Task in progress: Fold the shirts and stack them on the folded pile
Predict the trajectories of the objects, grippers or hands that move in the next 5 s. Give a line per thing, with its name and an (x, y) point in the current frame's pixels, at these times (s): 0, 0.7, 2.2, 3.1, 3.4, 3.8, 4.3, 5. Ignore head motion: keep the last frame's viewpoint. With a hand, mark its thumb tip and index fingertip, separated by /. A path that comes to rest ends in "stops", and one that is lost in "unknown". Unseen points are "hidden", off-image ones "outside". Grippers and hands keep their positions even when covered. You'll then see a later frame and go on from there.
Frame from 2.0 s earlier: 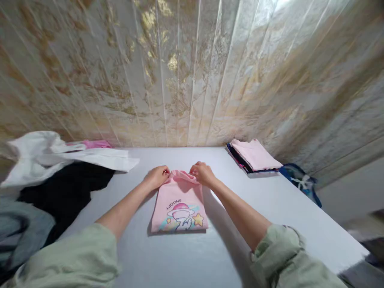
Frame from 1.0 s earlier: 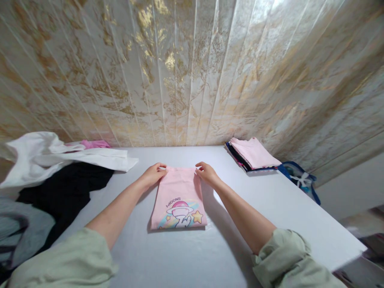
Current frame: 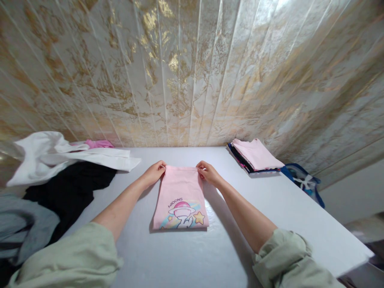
left hand: (168, 170)/(167, 170) (172, 166)/(167, 173) (168, 170)/(165, 169) (166, 176)/(163, 176) (163, 175)/(163, 177) (185, 182)/(186, 174) (185, 180)/(181, 170) (192, 234)/(193, 206)
right hand: (198, 171)/(197, 170) (199, 171)/(200, 170) (198, 168)/(200, 170) (199, 171)/(202, 171) (202, 168)/(202, 167) (191, 180)/(191, 171) (201, 175)/(204, 166) (188, 182)/(187, 170)

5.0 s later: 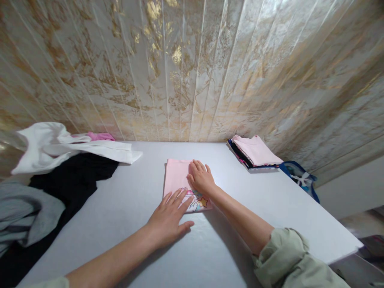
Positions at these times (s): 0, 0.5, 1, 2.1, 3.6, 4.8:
pink Snoopy T-shirt: (185, 186) (185, 186) (184, 188) (185, 186) (179, 197) (182, 196)
left hand: (192, 222)/(193, 197) (192, 239)/(195, 206) (207, 231)/(207, 202) (186, 215)/(190, 197) (183, 228)/(189, 232) (193, 215)/(193, 196)
right hand: (188, 175)/(188, 163) (173, 172)/(171, 161) (189, 165)/(188, 157) (209, 202)/(200, 203) (194, 169)/(191, 164) (185, 170)/(186, 170)

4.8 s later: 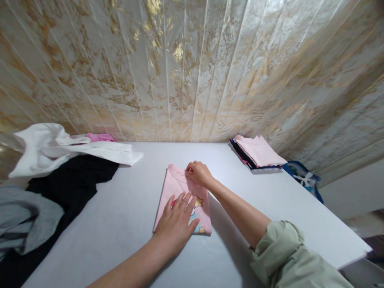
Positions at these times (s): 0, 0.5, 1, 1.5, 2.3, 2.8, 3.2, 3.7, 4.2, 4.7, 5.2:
left hand: (196, 219)/(196, 199) (195, 217)/(196, 198) (194, 217)/(194, 198) (186, 214)/(188, 205) (173, 167)/(169, 168) (175, 170)/(170, 170) unknown
right hand: (187, 172)/(188, 171) (189, 168)/(189, 169) (179, 183)/(174, 174) (203, 167)/(200, 159) (203, 169)/(204, 172) (203, 172)/(202, 171) (204, 171)/(202, 170) (204, 172)/(201, 166) (204, 168)/(202, 165) (208, 165)/(204, 167) (206, 169)/(203, 169)

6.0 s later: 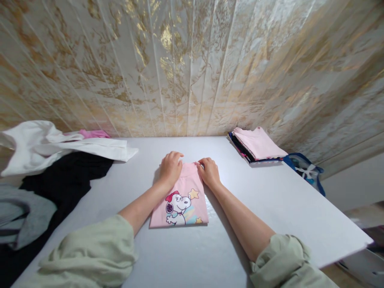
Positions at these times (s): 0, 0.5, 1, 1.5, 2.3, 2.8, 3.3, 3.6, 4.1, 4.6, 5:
pink Snoopy T-shirt: (180, 195) (180, 194) (180, 194) (180, 193) (180, 193) (180, 193) (181, 193) (181, 193) (199, 192) (207, 188) (215, 189)
left hand: (179, 162)/(183, 158) (165, 162)/(164, 161) (181, 179)/(183, 169) (184, 197)/(184, 181) (195, 256)/(198, 218) (175, 232)/(173, 201) (179, 195)/(174, 179) (179, 196)/(174, 180) (168, 187)/(169, 177) (165, 185)/(165, 176) (188, 183)/(189, 180)
right hand: (198, 164)/(197, 165) (199, 163)/(198, 165) (188, 173)/(183, 170) (188, 174)/(184, 164) (167, 185)/(163, 172) (189, 197)/(185, 183) (203, 187)/(202, 179) (199, 183)/(201, 184) (211, 182)/(217, 183) (218, 175)/(220, 177) (229, 180)/(232, 181)

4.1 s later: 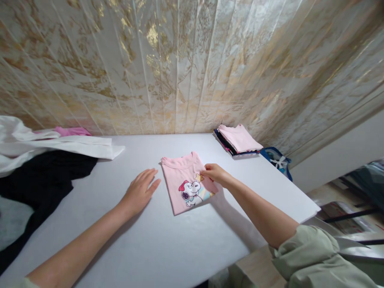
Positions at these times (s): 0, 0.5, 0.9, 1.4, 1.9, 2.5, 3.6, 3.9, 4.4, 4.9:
pink Snoopy T-shirt: (188, 183) (195, 179) (203, 180) (208, 181) (210, 174) (213, 174) (213, 174) (212, 173) (209, 172) (215, 163)
left hand: (159, 181)/(159, 173) (155, 180)/(155, 172) (178, 176)/(179, 174) (188, 183)/(197, 178) (185, 161)/(184, 157) (191, 162)/(190, 163) (196, 170)/(196, 172) (196, 168)/(194, 172) (191, 168)/(189, 165) (188, 164)/(187, 166)
right hand: (199, 174)/(204, 175) (205, 168)/(207, 170) (215, 171)/(217, 172) (221, 174)/(225, 174) (194, 192)/(197, 185) (208, 194)/(207, 191) (209, 185)/(208, 184) (206, 185)/(206, 185) (204, 188)/(202, 186) (225, 167)/(223, 168)

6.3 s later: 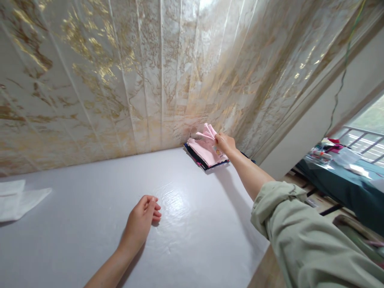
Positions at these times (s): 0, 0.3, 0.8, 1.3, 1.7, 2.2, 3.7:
pink Snoopy T-shirt: (210, 141) (209, 143) (209, 148) (208, 148) (209, 147) (211, 147) (207, 148)
right hand: (217, 140)/(215, 140) (214, 143)/(213, 144) (225, 151)/(224, 149) (222, 148)/(221, 144) (203, 152)/(204, 149) (200, 149)/(200, 148) (203, 149)/(208, 147)

